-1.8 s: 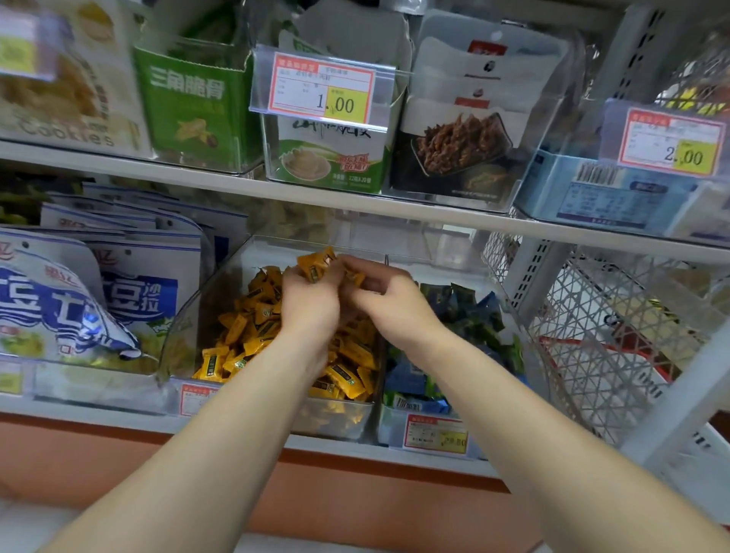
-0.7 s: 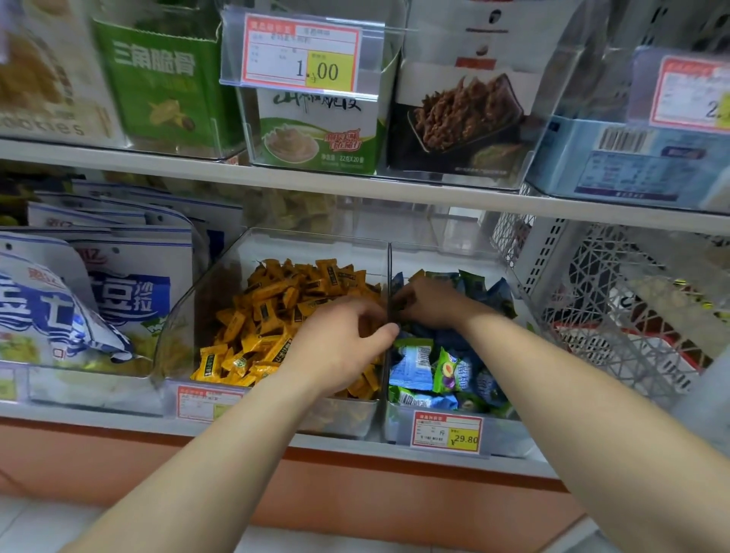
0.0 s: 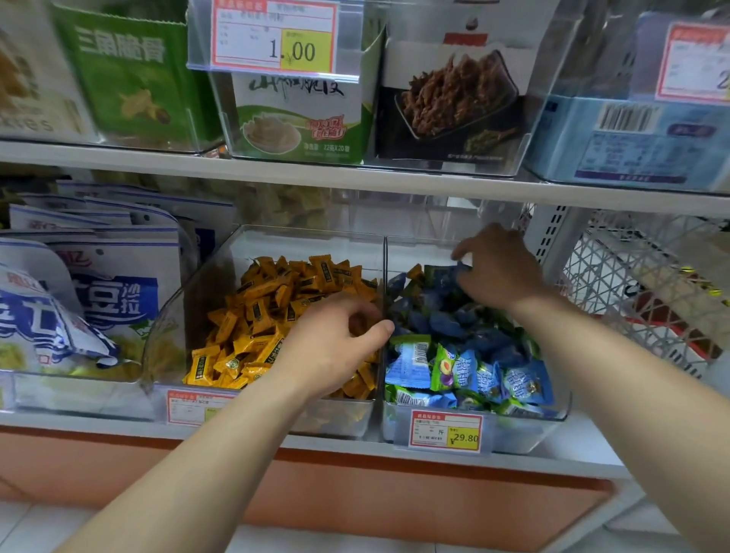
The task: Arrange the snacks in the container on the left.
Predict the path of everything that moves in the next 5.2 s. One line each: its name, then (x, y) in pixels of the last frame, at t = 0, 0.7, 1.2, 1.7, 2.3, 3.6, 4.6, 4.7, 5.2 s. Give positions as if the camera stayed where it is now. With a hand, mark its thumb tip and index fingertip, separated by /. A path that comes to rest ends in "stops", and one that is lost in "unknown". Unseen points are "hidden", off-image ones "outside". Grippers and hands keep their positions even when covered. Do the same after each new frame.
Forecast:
small yellow snack packet: hidden hidden hidden hidden hidden hidden (456, 308) (456, 308) (438, 301)
left hand: (391, 320)/(383, 316) (391, 320)/(382, 322) (393, 284)/(375, 249) (384, 293)/(378, 281) (404, 338)/(387, 293) (403, 328)/(389, 294) (421, 350)/(407, 320) (426, 341)/(407, 297) (447, 301)/(437, 284)
right hand: (457, 270)/(450, 264) (409, 315)/(382, 320) (401, 279)/(407, 257) (431, 319)/(426, 329) (427, 344)/(423, 340) (387, 318)/(402, 335) (437, 282)/(459, 266) (445, 271)/(467, 261) (472, 290)/(461, 281)

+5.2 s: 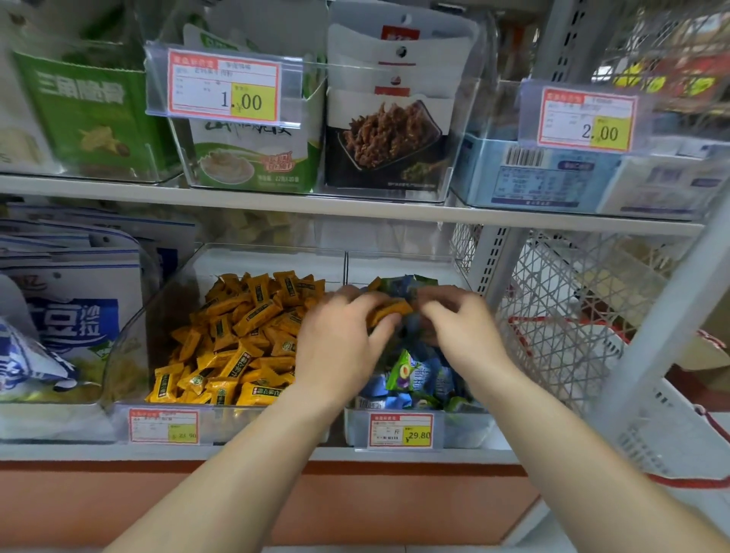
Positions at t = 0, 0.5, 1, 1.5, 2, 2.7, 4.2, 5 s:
small yellow snack packet: (390, 311) (252, 315) (252, 315) hidden hidden hidden hidden hidden
left hand: (397, 311)/(389, 296) (352, 319)/(334, 294) (329, 327)/(326, 310) (197, 369)/(199, 347) (188, 379)/(183, 387) (184, 406)/(194, 391) (184, 403)/(193, 393) (184, 399)/(198, 386)
right hand: (422, 300)/(412, 292) (374, 284)/(368, 274) (385, 259)/(383, 264) (276, 299)/(275, 278) (209, 359)/(206, 344) (156, 372)/(154, 354) (176, 384)/(192, 345) (198, 296)/(192, 278)

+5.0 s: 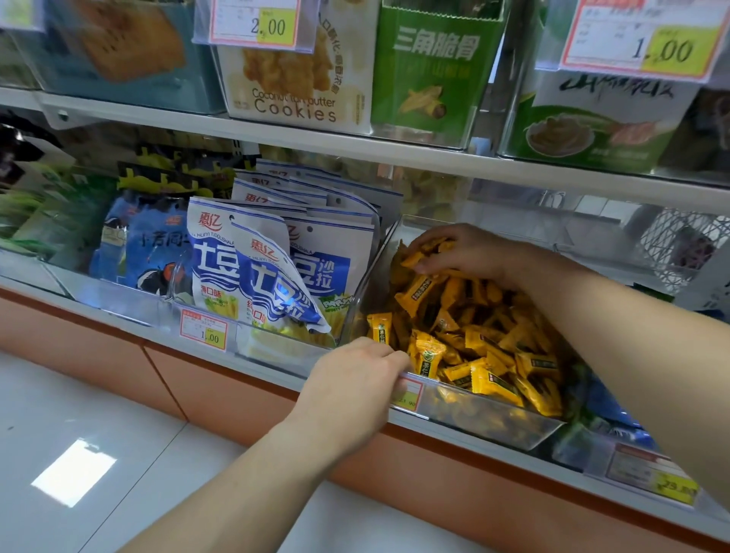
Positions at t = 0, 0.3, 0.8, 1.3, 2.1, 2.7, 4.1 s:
left hand: (409, 367)/(416, 357) (409, 370)/(416, 351) (412, 367)/(410, 357) (411, 368)/(412, 359) (389, 372)/(406, 374) (410, 369)/(412, 359) (513, 312)/(498, 294)
right hand: (412, 267)/(406, 248) (445, 273)/(441, 240) (367, 324)/(389, 287) (372, 330)/(390, 278) (389, 331)/(378, 311) (469, 310)/(449, 292) (571, 362)/(564, 300)

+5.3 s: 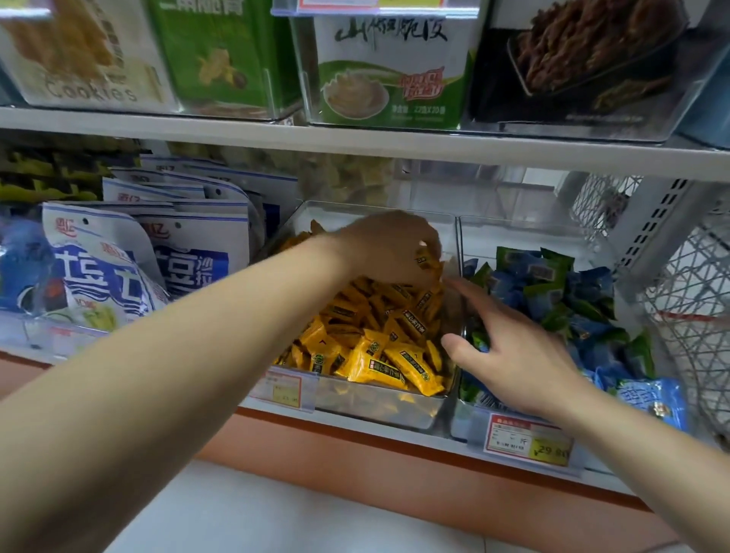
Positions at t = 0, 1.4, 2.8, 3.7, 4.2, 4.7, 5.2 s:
blue and green candy packet: hidden hidden (423, 337) (423, 337) (445, 298) (472, 249) hidden
left hand: (435, 281)/(435, 259) (378, 287)/(388, 266) (412, 342)/(414, 318) (434, 269)/(440, 262) (424, 303)/(429, 289) (456, 245)/(460, 232) (402, 331)/(370, 285)
right hand: (443, 339)/(445, 273) (444, 340)/(446, 277) (444, 341)/(444, 277) (445, 338)/(449, 273) (443, 337)/(448, 272) (459, 269)/(460, 235) (432, 312)/(437, 263)

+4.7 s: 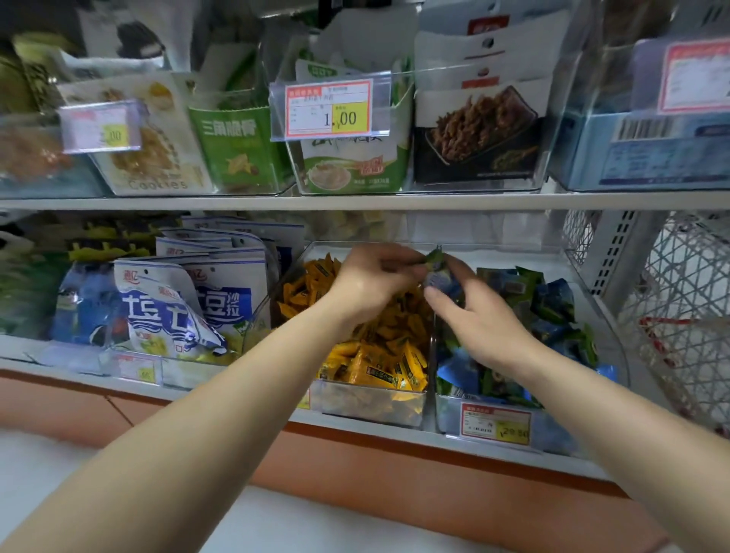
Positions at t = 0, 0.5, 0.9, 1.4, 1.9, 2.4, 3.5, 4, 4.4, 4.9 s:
blue and green candy packet: hidden hidden hidden hidden (407, 282) (402, 262) hidden hidden hidden hidden
left hand: (424, 269)/(424, 259) (395, 344)/(369, 308) (397, 354)/(386, 322) (401, 341)/(395, 317) (393, 290)/(377, 293) (409, 263)/(403, 254) (333, 354)/(336, 342) (328, 351)/(333, 343) stops
right hand: (425, 287)/(427, 261) (408, 323)/(415, 284) (414, 328)/(415, 297) (418, 327)/(416, 300) (419, 327)/(421, 291) (412, 328)/(431, 280) (334, 342)/(340, 360) (341, 328)/(336, 289) (348, 302)/(350, 276) (324, 331)/(353, 290)

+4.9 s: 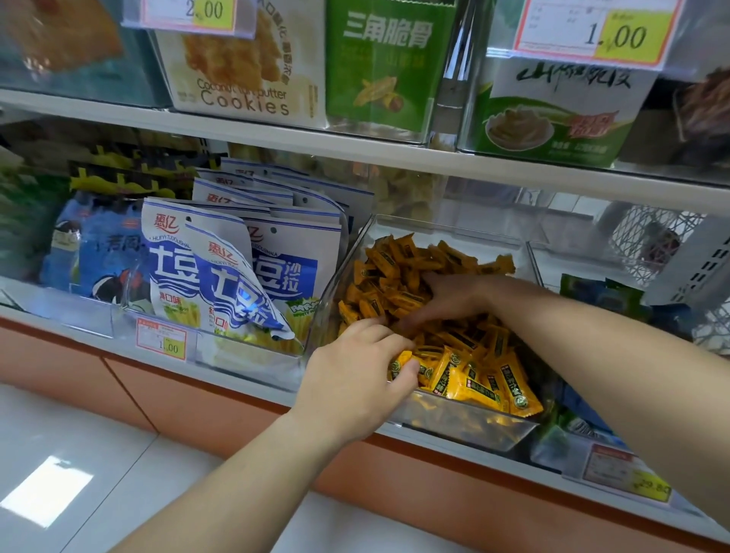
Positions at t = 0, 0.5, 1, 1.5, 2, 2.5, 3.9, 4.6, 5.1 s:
handful of yellow snack packets: hidden hidden hidden (448, 297) (467, 268) (446, 290) (446, 290) (422, 284) (444, 273)
left hand: (418, 353)/(415, 338) (410, 356)/(411, 352) (415, 357)/(413, 348) (428, 348)/(424, 301) (421, 306)/(408, 281) (397, 314)/(399, 305) (393, 354)/(390, 323) (404, 327)/(395, 285) (389, 286)/(389, 251)
right hand: (393, 323)/(414, 277) (390, 314)/(411, 301) (394, 304)/(401, 312) (406, 278)/(409, 297) (447, 256)/(438, 267) (465, 267)/(448, 254) (377, 354)/(386, 349) (400, 334)/(394, 314) (448, 285)/(428, 277)

